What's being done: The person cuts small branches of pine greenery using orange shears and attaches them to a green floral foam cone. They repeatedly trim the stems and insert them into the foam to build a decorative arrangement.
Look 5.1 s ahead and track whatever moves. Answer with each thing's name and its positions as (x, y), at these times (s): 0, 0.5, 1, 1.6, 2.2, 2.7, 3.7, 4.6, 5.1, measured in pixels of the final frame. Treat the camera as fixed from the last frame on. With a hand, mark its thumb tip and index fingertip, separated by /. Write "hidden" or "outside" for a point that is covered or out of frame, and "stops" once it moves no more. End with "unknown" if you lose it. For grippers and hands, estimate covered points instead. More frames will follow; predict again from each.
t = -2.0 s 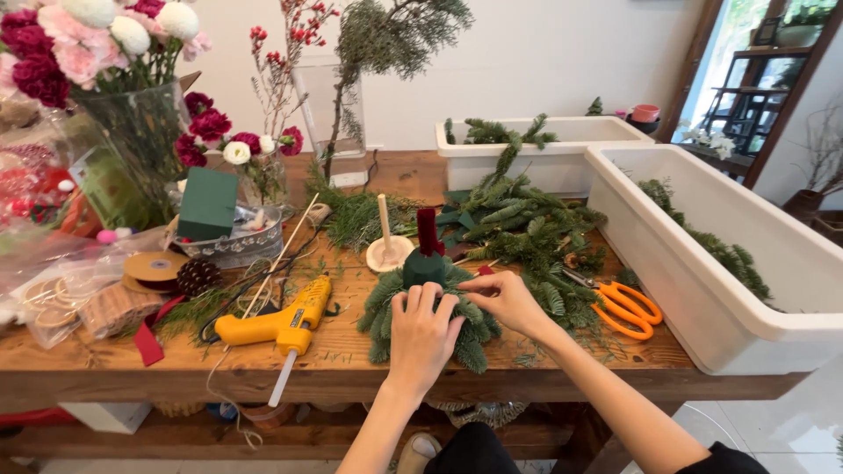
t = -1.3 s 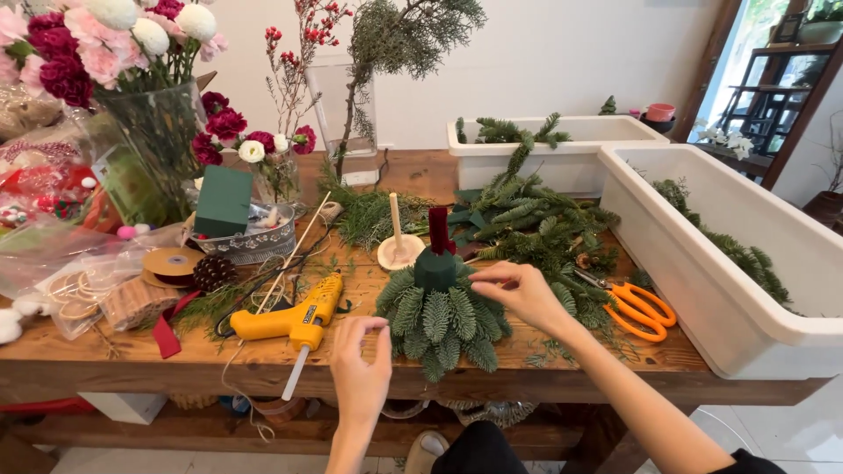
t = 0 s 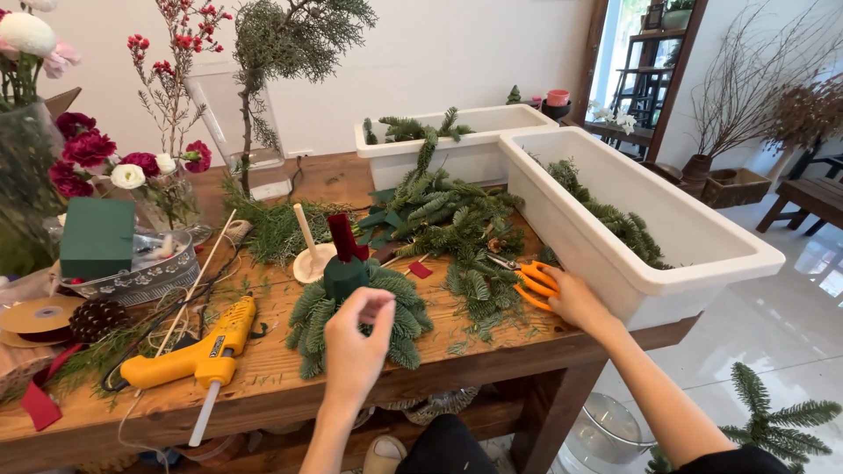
orange-handled shears: (532, 280) (527, 282) (555, 264) (555, 270) (533, 355) (533, 395) (577, 417) (549, 298) (549, 298)
small fir sprig: hidden hidden hidden hidden (445, 266) (467, 305) (497, 317) (426, 315) (304, 325)
left hand: (392, 306)/(398, 301) (443, 196)/(452, 196) (472, 216)/(467, 219) (485, 298)/(473, 284) (449, 270)/(436, 273) (474, 312)/(453, 323) (501, 327)/(496, 313) (437, 315)/(403, 317) (330, 335)/(324, 310)
right hand: (558, 299)/(542, 268) (534, 303)/(542, 272) (544, 285)/(573, 255) (545, 287)/(579, 251) (494, 345)/(505, 324) (490, 386)/(510, 370) (542, 394)/(538, 411) (474, 302)/(463, 308) (335, 273)/(355, 279)

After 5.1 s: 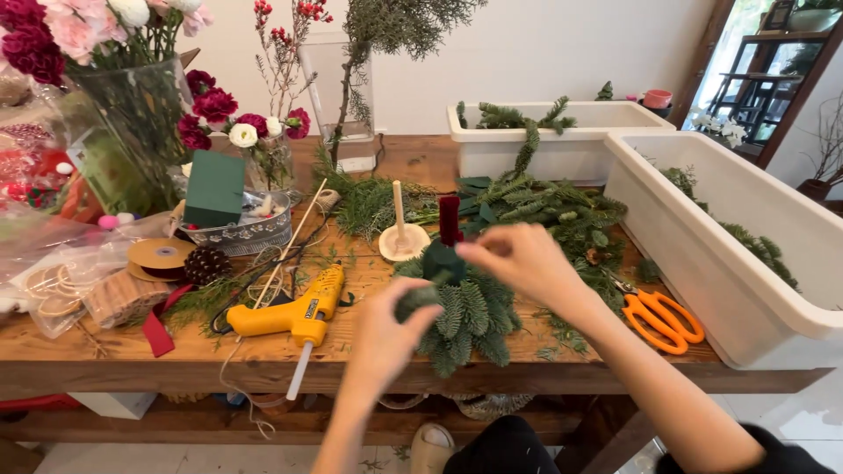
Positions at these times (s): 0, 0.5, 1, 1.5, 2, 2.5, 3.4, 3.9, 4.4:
green foam cone with fir sprigs and red ribbon: (449, 282) (446, 282) (466, 279) stops
small fir sprig: (418, 302) (340, 303) (396, 316) (418, 294) (421, 290) (425, 287) (436, 279) (433, 279) hidden
left hand: (442, 317)/(437, 290) (353, 300)/(342, 279) (407, 325)/(416, 301) (432, 289)/(430, 283) (434, 288)/(431, 283) (434, 286)/(432, 284) (446, 274)/(447, 274) (442, 285)/(433, 271) (442, 279)/(439, 277)
right hand: (457, 254)/(470, 263) (433, 210)/(453, 235) (454, 219)/(455, 224) (443, 225)/(435, 224) stops

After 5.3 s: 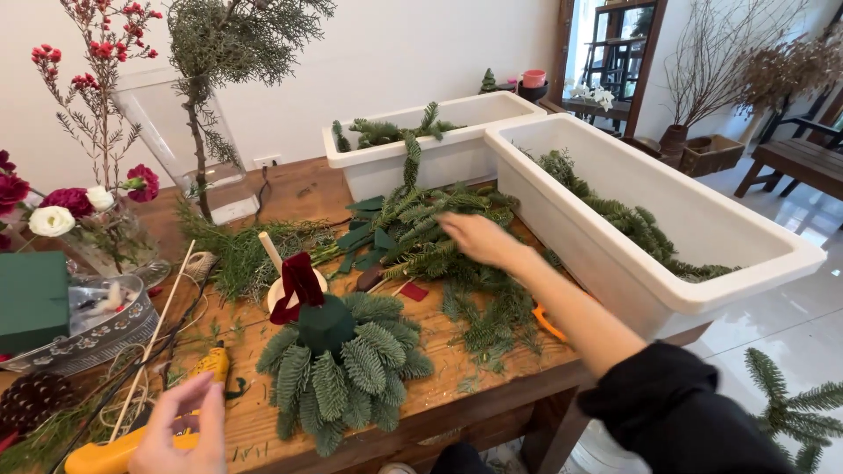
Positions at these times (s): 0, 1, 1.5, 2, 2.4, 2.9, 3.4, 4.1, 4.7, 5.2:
orange-handled shears: (548, 323) (548, 323) (548, 323) (548, 323) (548, 323) (548, 323) (548, 323) (555, 310) outside outside
medium fir branch: (454, 230) (456, 234) (448, 211) (467, 218) (477, 208) (478, 211) (475, 211) (510, 261) stops
left hand: (217, 387)/(215, 375) (316, 345)/(328, 338) (354, 347)/(366, 341) (376, 358)/(388, 353) (382, 362)/(393, 357) (404, 359)/(416, 356) (425, 355)/(436, 351) (513, 371)/(513, 367) (618, 472)/(623, 470) outside/(751, 460)
right hand: (441, 228)/(435, 219) (481, 234)/(478, 214) (471, 186)/(473, 188) (451, 266)/(447, 260) (486, 198)/(490, 200) (489, 198)/(489, 197) (478, 196)/(477, 189) (561, 326)/(555, 295) outside outside

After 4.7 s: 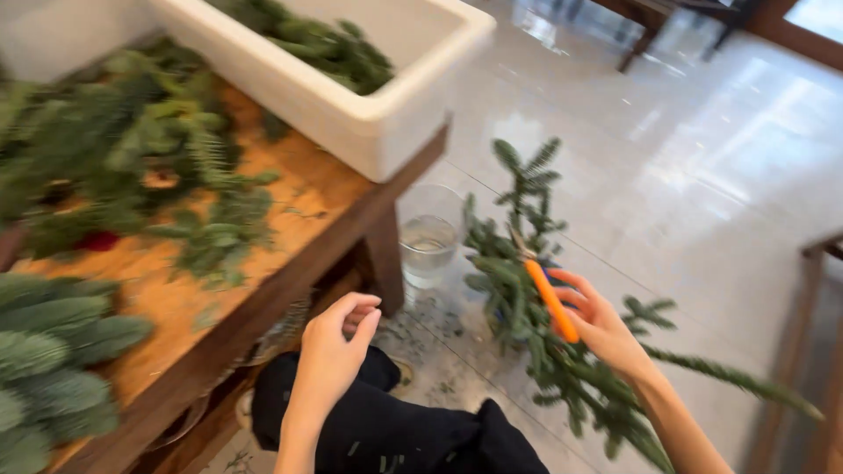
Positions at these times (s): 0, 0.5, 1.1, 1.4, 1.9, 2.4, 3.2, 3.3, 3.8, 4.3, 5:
orange-handled shears: (547, 294) (613, 391) (562, 175) (549, 151) (531, 185) (519, 219) (501, 243) (504, 242) (511, 233) (513, 245) (508, 237)
large fir bough: (540, 309) (540, 309) (527, 277) (521, 262) (525, 259) (538, 247) (514, 233) stops
left hand: (375, 316)/(382, 310) (507, 266)/(487, 237) (469, 291)/(465, 291) (451, 259)/(459, 259) (485, 217)/(482, 196) (498, 208)/(483, 179) (484, 217)/(479, 209) (475, 228)/(479, 222) (454, 247)/(470, 242) (459, 239)/(473, 234) (443, 242)/(465, 242)
right hand: (559, 306)/(547, 274) (589, 380)/(584, 370) (547, 172)/(562, 173) (539, 151)/(555, 153) (512, 198)/(525, 182) (513, 221)/(515, 216) (489, 241)/(477, 253) (488, 242)/(480, 256) (487, 237)/(487, 257) (493, 245)/(488, 266) (488, 238)/(485, 260)

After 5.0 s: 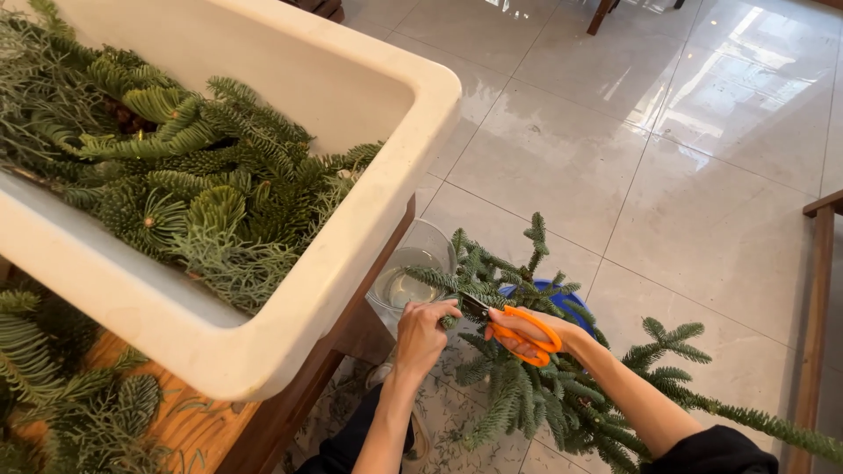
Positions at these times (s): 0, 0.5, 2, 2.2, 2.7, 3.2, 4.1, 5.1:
orange-handled shears: (519, 332) (514, 434) hidden hidden hidden hidden hidden hidden
small fir sprig: (433, 279) (402, 336) hidden hidden outside outside hidden hidden
left hand: (431, 321)/(459, 318) (393, 335)/(384, 335) unknown
right hand: (488, 311)/(488, 338) (486, 360)/(481, 373) unknown

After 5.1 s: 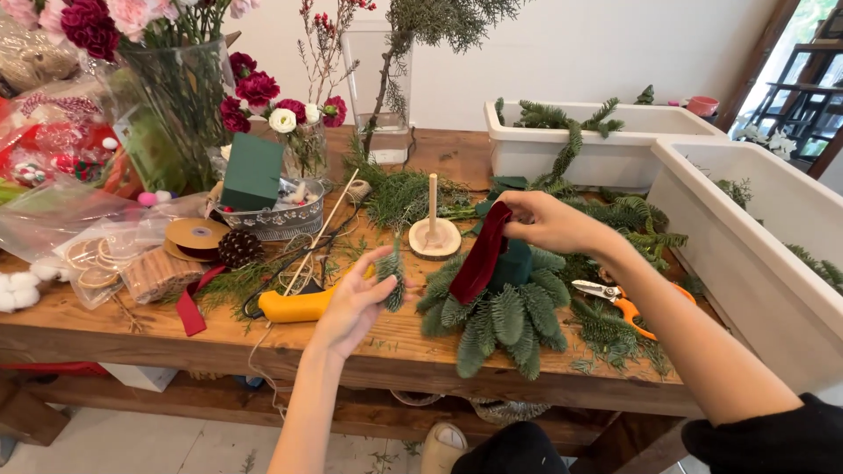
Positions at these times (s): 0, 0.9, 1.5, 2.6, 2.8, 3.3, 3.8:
green foam cone with fir sprigs and red ribbon: (503, 280) (507, 282) (507, 284) (516, 303) stops
small fir sprig: (390, 278) (468, 286) stops
left hand: (397, 282)/(393, 249) (481, 294)/(473, 284) stops
right hand: (496, 228)/(484, 225) (484, 181)/(479, 200) (483, 185)/(478, 201) (485, 197)/(529, 230) (489, 202)/(532, 232) stops

